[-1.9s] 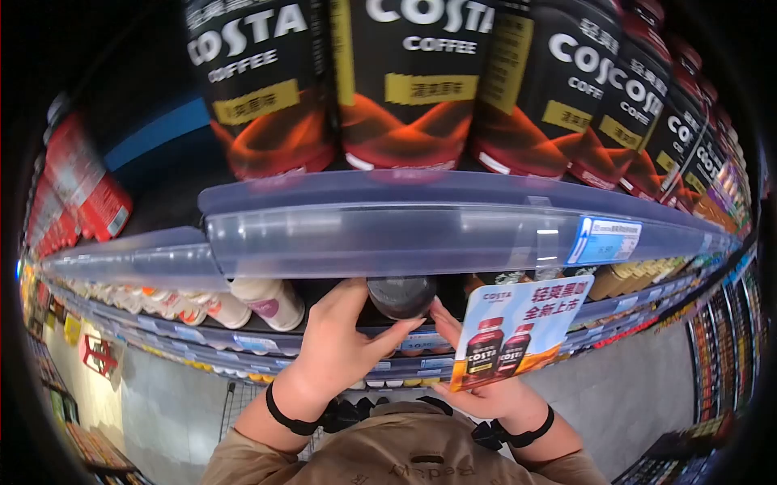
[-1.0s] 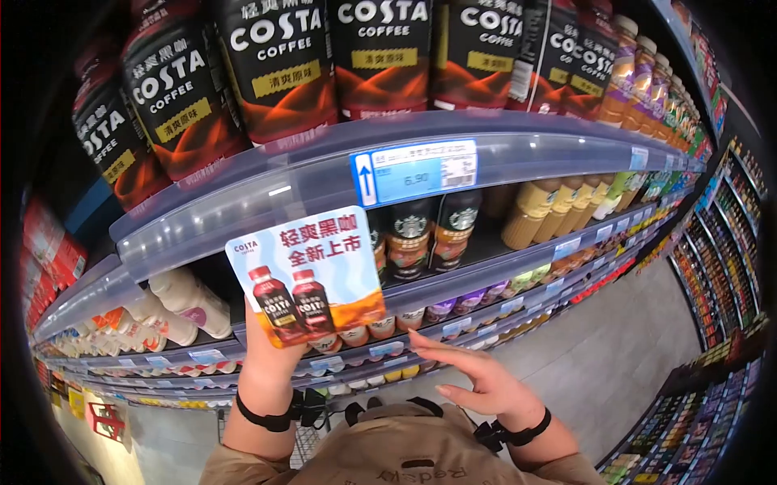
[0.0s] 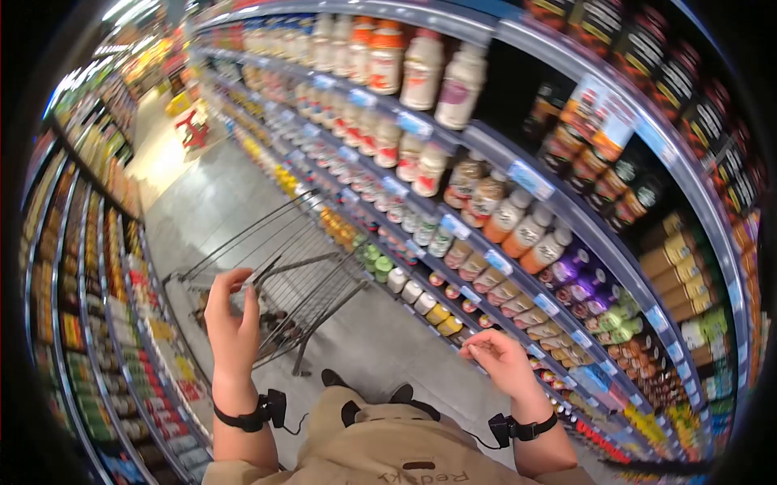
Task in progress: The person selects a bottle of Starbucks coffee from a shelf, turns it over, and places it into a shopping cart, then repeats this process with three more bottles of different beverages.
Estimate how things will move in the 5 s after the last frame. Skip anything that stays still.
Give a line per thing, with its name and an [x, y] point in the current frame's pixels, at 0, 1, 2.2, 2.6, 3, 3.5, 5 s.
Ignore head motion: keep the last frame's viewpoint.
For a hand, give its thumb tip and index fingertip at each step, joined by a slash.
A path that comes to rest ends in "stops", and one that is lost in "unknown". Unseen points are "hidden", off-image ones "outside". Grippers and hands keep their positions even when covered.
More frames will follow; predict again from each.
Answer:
black Starbucks coffee bottle: hidden [197, 309] hidden [242, 286] [198, 304] [211, 311] [516, 144]
left hand: [248, 289]/[246, 273] [185, 341]/[184, 336] [272, 308]/[264, 301] [233, 289]/[224, 272] [179, 299]/[174, 278] [199, 308]/[207, 298] [523, 161]/[536, 117]
right hand: [471, 352]/[466, 344] [241, 298]/[250, 307] [275, 312]/[267, 305] [261, 294]/[257, 288] [226, 308]/[225, 307] [230, 336]/[227, 324] [516, 210]/[536, 152]

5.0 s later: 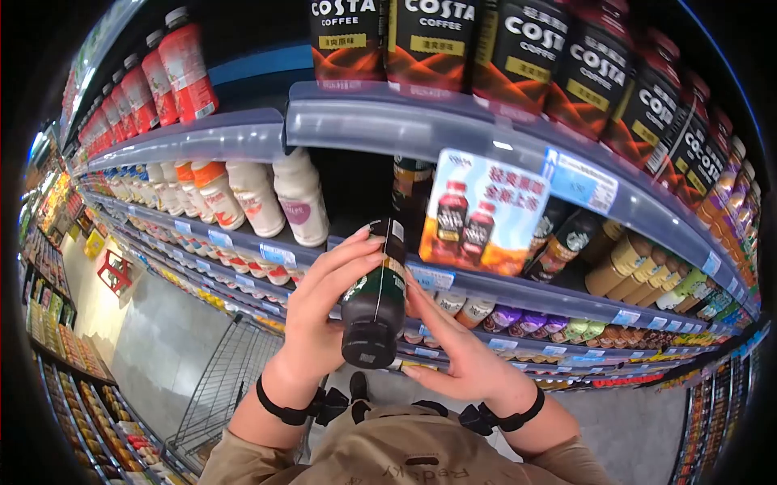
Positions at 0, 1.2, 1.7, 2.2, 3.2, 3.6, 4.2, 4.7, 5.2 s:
black Starbucks coffee bottle: [375, 295] [406, 208] stops
black Starbucks coffee bottle: hidden hidden hidden hidden [269, 449] [269, 449] [274, 437] [258, 438] [209, 481]
left hand: [392, 314]/[382, 258] [417, 224]/[397, 177] [311, 309]/[299, 289] [203, 432]/[196, 426] outside [252, 457]/[252, 458] [279, 443]/[273, 441] [252, 443]/[247, 434] outside/[191, 476]
right hand: [409, 368]/[406, 285] [473, 374]/[474, 320] [493, 406]/[481, 369] [392, 428]/[390, 430] [222, 461]/[233, 465] [243, 440]/[245, 439] [280, 435]/[276, 432] [267, 443]/[261, 438] [231, 478]/[232, 471]

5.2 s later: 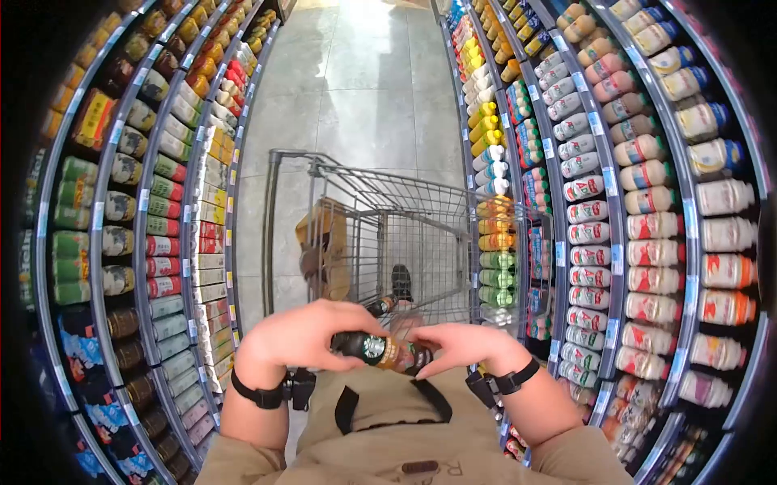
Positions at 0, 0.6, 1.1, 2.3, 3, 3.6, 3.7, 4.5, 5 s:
black Starbucks coffee bottle: [382, 352] [430, 410] [544, 457] [669, 475] [699, 431] stops
left hand: [360, 367]/[382, 335] [429, 430]/[436, 395] [538, 478]/[554, 453] [661, 470]/[678, 470] [682, 442]/[697, 425] [683, 440]/[702, 422] [683, 440]/[703, 420] [629, 462]/[644, 457] outside/[563, 481]
right hand: [418, 378]/[404, 348] [420, 448]/[443, 398] [509, 477]/[530, 446] outside/[661, 478] [660, 467]/[685, 449] outside/[631, 483] outside outside outside/[564, 479]

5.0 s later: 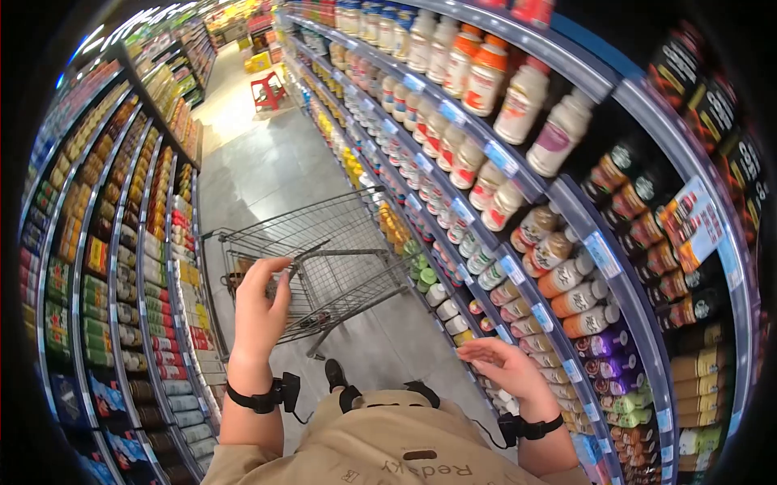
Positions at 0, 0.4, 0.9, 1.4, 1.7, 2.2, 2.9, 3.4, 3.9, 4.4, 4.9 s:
black Starbucks coffee bottle: hidden hidden [317, 320] [317, 320] [317, 320] [319, 320] [311, 289] [248, 274] [250, 274] [275, 294] [399, 351]
left hand: [284, 276]/[287, 263] [195, 290]/[194, 278] [216, 290]/[218, 282] [290, 306]/[290, 307] [306, 322]/[301, 324] [318, 324]/[307, 323] [300, 274]/[301, 270] [227, 257]/[228, 253] [231, 258]/[238, 259] [252, 296]/[262, 280] [392, 401]/[405, 370]
right hand: [476, 366]/[465, 346] [355, 329]/[347, 313] [279, 301]/[277, 291] [296, 287]/[297, 288] [321, 307]/[323, 307] [324, 310]/[319, 305] [317, 293]/[313, 284] [256, 279]/[257, 273] [245, 297]/[257, 281] [270, 333]/[286, 305] [387, 406]/[418, 372]

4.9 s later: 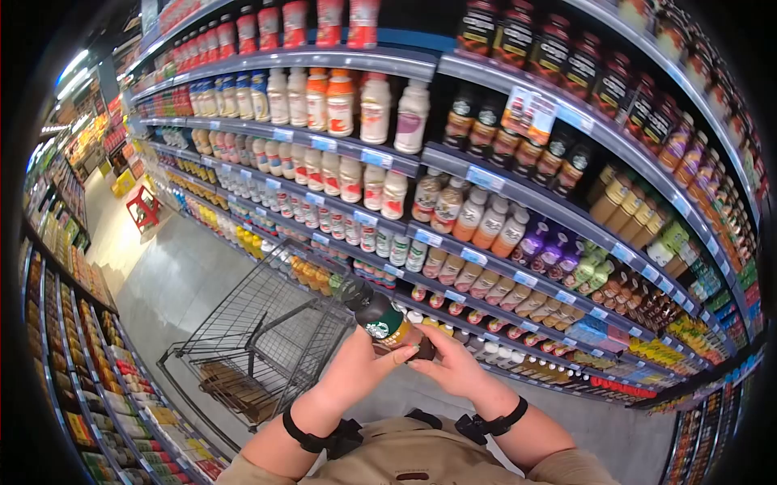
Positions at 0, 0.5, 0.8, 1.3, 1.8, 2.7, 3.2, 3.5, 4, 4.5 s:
black Starbucks coffee bottle: [387, 321] [465, 313] [445, 263] [409, 151] [417, 125] [438, 115] stops
left hand: [410, 350]/[402, 325] [481, 322]/[480, 291] [458, 262]/[459, 228] [417, 149]/[417, 118] [431, 134]/[421, 106] [439, 127]/[431, 91] [439, 123]/[429, 91] [442, 117]/[430, 86] [444, 113]/[428, 87] [449, 118]/[430, 92]
right hand: [409, 364]/[411, 326] [495, 349]/[493, 303] [479, 308]/[473, 259] [426, 189]/[427, 148] [441, 177]/[442, 142] [435, 157]/[444, 117] [444, 165]/[450, 126] [502, 191]/[513, 169] [566, 184]/[588, 178] [564, 182]/[581, 173]

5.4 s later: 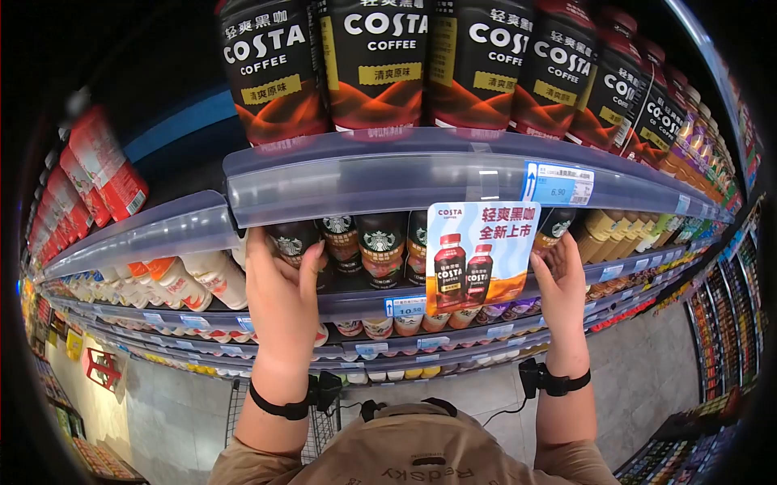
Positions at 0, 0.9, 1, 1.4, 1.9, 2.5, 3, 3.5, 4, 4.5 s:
left hand: [316, 250]/[259, 215] [288, 287]/[252, 259] [289, 294]/[257, 269] [318, 299]/[280, 268] [310, 298]/[267, 259] [301, 295]/[280, 274] [387, 301]/[357, 251] [395, 283]/[377, 262] [378, 281]/[372, 256] [376, 283]/[359, 261]
right hand: [532, 256]/[551, 224] [495, 317]/[496, 304] [449, 331]/[438, 315] [341, 338]/[320, 281] [328, 341]/[313, 279] [377, 349]/[352, 301] [544, 274]/[559, 233] [540, 264]/[540, 236] [530, 255]/[540, 226] [536, 254]/[544, 223]

